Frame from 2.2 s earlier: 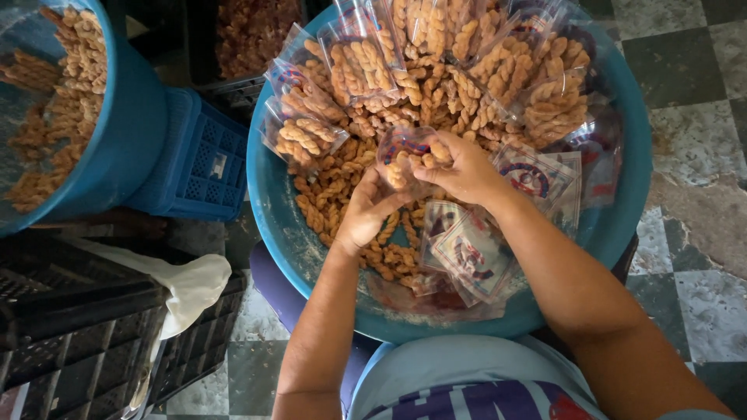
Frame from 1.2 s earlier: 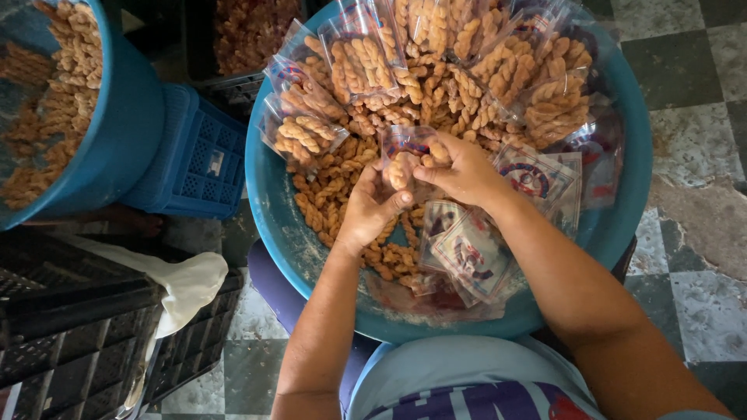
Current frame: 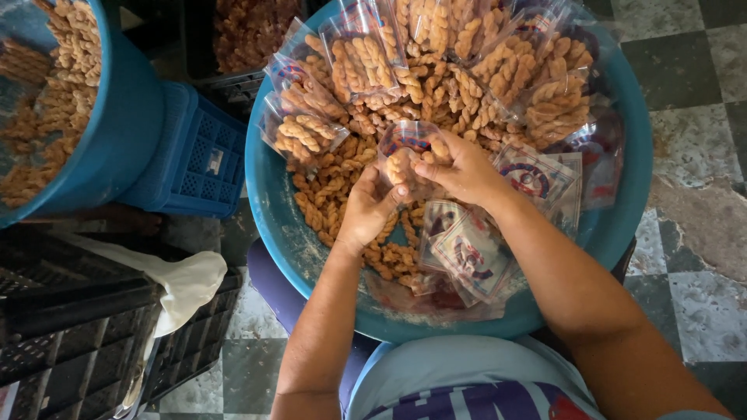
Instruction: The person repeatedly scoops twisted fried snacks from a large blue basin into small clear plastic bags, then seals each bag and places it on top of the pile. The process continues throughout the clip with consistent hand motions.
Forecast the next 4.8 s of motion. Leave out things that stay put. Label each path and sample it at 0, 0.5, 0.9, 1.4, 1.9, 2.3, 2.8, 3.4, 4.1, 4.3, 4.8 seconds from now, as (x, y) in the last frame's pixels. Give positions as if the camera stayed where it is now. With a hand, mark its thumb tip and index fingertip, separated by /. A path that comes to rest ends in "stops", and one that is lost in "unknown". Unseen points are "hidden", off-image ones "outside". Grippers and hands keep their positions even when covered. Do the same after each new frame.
clear printed bag of twisted snacks: (412, 159) (412, 159) (411, 158) (412, 161) (407, 163) (416, 147) (386, 156) (401, 190) (404, 177) (404, 176) (298, 150)
left hand: (406, 186)/(397, 167) (412, 189)/(399, 164) (412, 191)/(398, 167) (414, 193)/(398, 168) (411, 191)/(395, 164) (389, 174)/(362, 150) (368, 169)/(367, 154) (373, 171)/(382, 166) (392, 213)/(374, 145) (407, 202)/(383, 151) (308, 173)/(285, 177)
right hand: (410, 166)/(428, 152) (412, 165)/(429, 151) (419, 165)/(434, 154) (414, 171)/(422, 147) (415, 178)/(420, 154) (425, 147)/(431, 136) (365, 227)/(359, 213) (414, 215)/(411, 169) (419, 167)/(432, 156) (418, 166)/(431, 153) (412, 163)/(420, 157)

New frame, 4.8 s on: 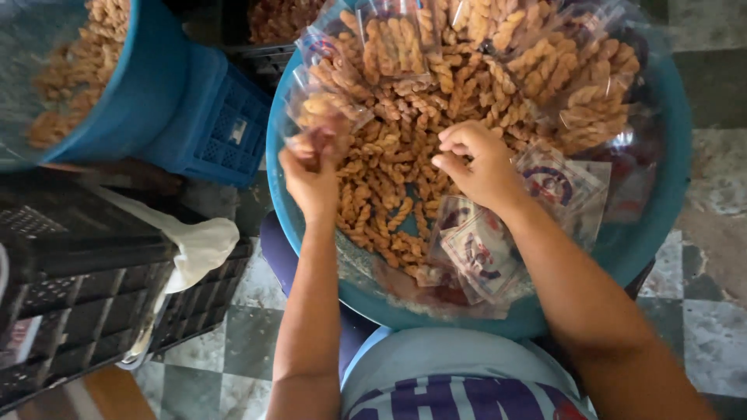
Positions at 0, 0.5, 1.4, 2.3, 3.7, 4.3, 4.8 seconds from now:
clear printed bag of twisted snacks: (321, 128) (328, 71) (334, 72) stops
clear snack-filled bag with red and blue logo: hidden hidden outside (745, 43) (667, 106) (621, 97) (663, 132)
stack of empty printed plastic bags: (479, 249) (479, 249) (479, 249) (479, 249) (409, 221) (477, 241) (477, 241)
bundle of empty bags with purple logo: (560, 192) (560, 192) (567, 204) hidden (479, 238) (472, 240) hidden
left hand: (329, 152)/(306, 153) (349, 97)/(336, 86) (565, 200)/(587, 187) (521, 124)/(547, 100) (384, 205)/(390, 187) (468, 230)/(478, 206) (305, 159)/(258, 107)
right hand: (435, 154)/(443, 148) (441, 171)/(450, 163) outside (632, 74)/(687, 58) (634, 126)/(670, 137) (595, 118)/(635, 120) (633, 142)/(670, 146)

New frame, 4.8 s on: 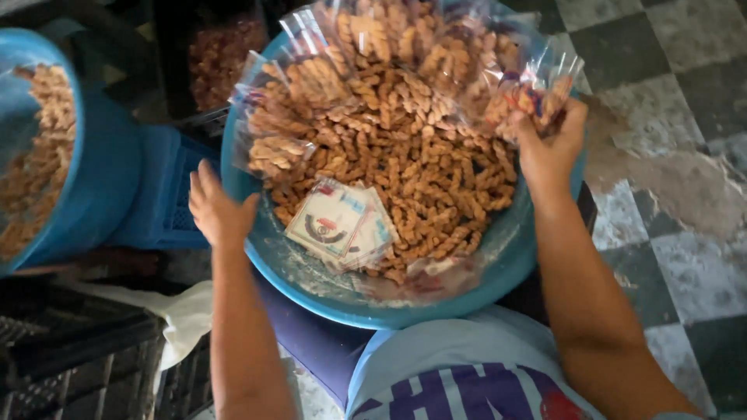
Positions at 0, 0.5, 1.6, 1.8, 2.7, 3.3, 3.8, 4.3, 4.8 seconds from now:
large blue plastic basin: (405, 152) (387, 143) (413, 162) (411, 164) (408, 161) (417, 154) (397, 145) stops
clear snack-filled bag with red and blue logo: (525, 96) (535, 133) (443, 52) (452, 70) (443, 63) (294, 120) (315, 111) stops
clear bag of twisted snacks: (278, 154) (278, 154) (278, 154) (278, 154) (278, 154) (278, 154) (278, 154) (278, 154) (364, 265)
stack of empty printed plastic bags: (338, 222) (338, 222) (338, 222) (338, 222) (338, 222) (338, 222) (338, 222) (338, 222) (423, 228)
left hand: (256, 200)/(200, 164) (249, 236)/(235, 231) (236, 216)/(247, 224) (236, 206)/(233, 215) (230, 220)/(246, 225) (229, 220)/(233, 221) (294, 162)/(261, 143) (412, 198)/(409, 188) (357, 255)/(354, 229)
right hand: (519, 110)/(549, 106) (532, 139)/(559, 141) (441, 64)/(462, 54) (444, 77)/(465, 77) (458, 50)/(455, 42) (304, 118)/(291, 103) (363, 126)/(378, 92) (457, 164)/(475, 136) (399, 232)/(392, 198)

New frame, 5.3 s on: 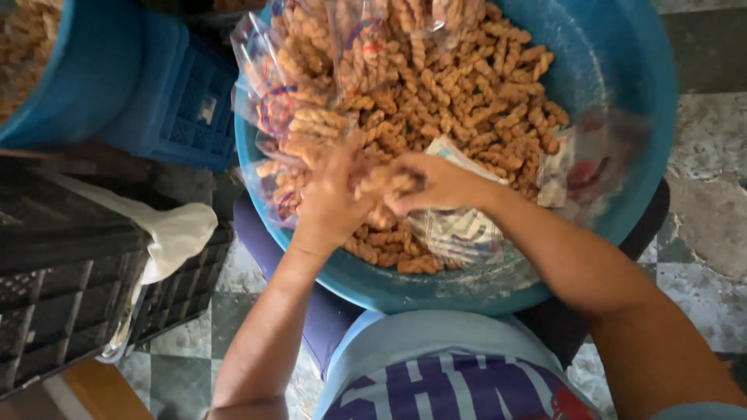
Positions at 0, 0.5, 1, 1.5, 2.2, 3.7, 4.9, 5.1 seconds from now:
clear bag of twisted snacks: (379, 187) (325, 60) (326, 66) stops
clear bag of twisted snacks: (318, 205) (318, 205) (318, 205) (318, 205) (318, 205) (538, 66) (548, 74) (548, 74)
stack of empty printed plastic bags: (460, 216) (460, 216) (460, 216) (460, 216) (463, 207) (461, 204) (454, 211) (450, 199)
left hand: (395, 212)/(386, 155) (329, 73)/(303, 45) (330, 63)/(280, 0) (325, 63)/(289, 11) (428, 177)/(411, 141) (446, 193)/(419, 163) (434, 160)/(427, 156) (425, 146)/(423, 147)
right hand: (394, 217)/(383, 183) (432, 145)/(429, 98) (441, 138)/(440, 108) (446, 148)/(445, 113) (449, 173)/(454, 145) (555, 40)/(584, 28) (447, 168)/(448, 161) (451, 143)/(451, 135)

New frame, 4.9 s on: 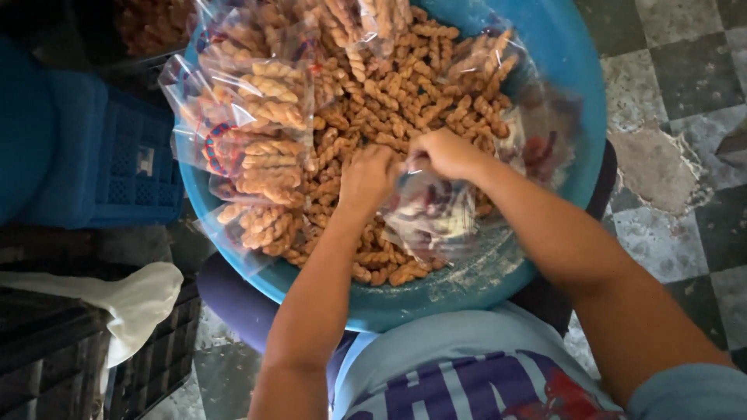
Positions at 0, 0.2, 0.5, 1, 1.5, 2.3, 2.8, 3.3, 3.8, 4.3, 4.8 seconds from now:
stack of empty printed plastic bags: (430, 212) (425, 202) (429, 203) (431, 203) (441, 221) (432, 231) (423, 211) (472, 223) stops
small clear plastic bag: hidden hidden hidden hidden hidden (443, 156) (511, 197) (456, 186) (401, 175) (380, 177) (360, 138)
left hand: (399, 167)/(390, 164) (387, 155)/(385, 156) (404, 162)/(401, 147) (402, 162)/(390, 151) (413, 200)/(400, 187) (404, 181)/(415, 141) (461, 231)/(473, 225) (417, 217)/(402, 192) (384, 159)/(372, 145) (367, 167)/(361, 163) (345, 127)/(344, 125)
right hand: (413, 171)/(413, 165) (413, 148)/(410, 139) (418, 159)/(414, 155) (414, 136)/(414, 129) (413, 171)/(394, 151) (459, 160)/(464, 136) (563, 143)/(538, 98) (435, 164)/(421, 152) (405, 165)/(404, 159) (394, 155)/(392, 152) (384, 204)/(384, 190)

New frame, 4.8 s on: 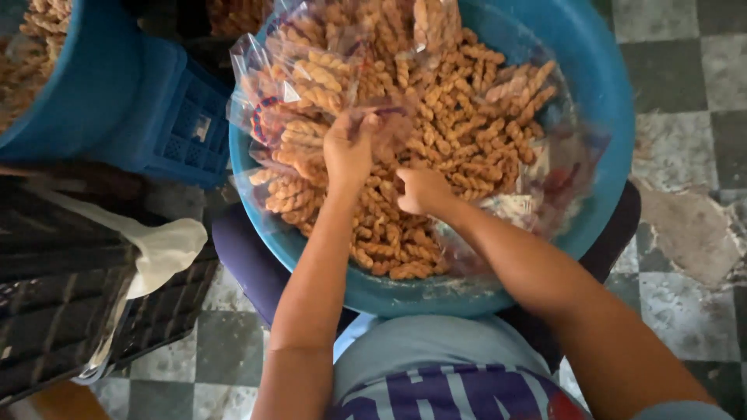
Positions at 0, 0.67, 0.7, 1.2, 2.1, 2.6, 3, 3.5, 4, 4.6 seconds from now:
small clear plastic bag: (385, 128) (373, 127) (374, 126) (388, 135) (405, 143) (402, 143) (407, 148) (421, 122) (386, 96) (376, 89)
twisted fried snack: hidden (446, 129) (445, 129) (441, 110) (459, 103) (446, 118) (437, 129) (426, 142) (409, 111) (397, 110)
left hand: (374, 116)/(373, 114) (368, 126)/(368, 121) (369, 126)/(369, 121) (381, 133)/(379, 130) (395, 134)/(399, 126) (397, 136)/(401, 132) (404, 129)/(411, 127) (394, 128)/(387, 117) (394, 125)/(386, 113) (380, 128)/(377, 107)
right hand: (399, 201)/(402, 189) (449, 138)/(444, 108) (451, 135)/(446, 105) (437, 116)/(436, 97) (442, 109)/(469, 77) (407, 135)/(403, 115) (410, 130)/(414, 131) (455, 100)/(462, 100) (463, 88)/(463, 81) (417, 158)/(415, 147)

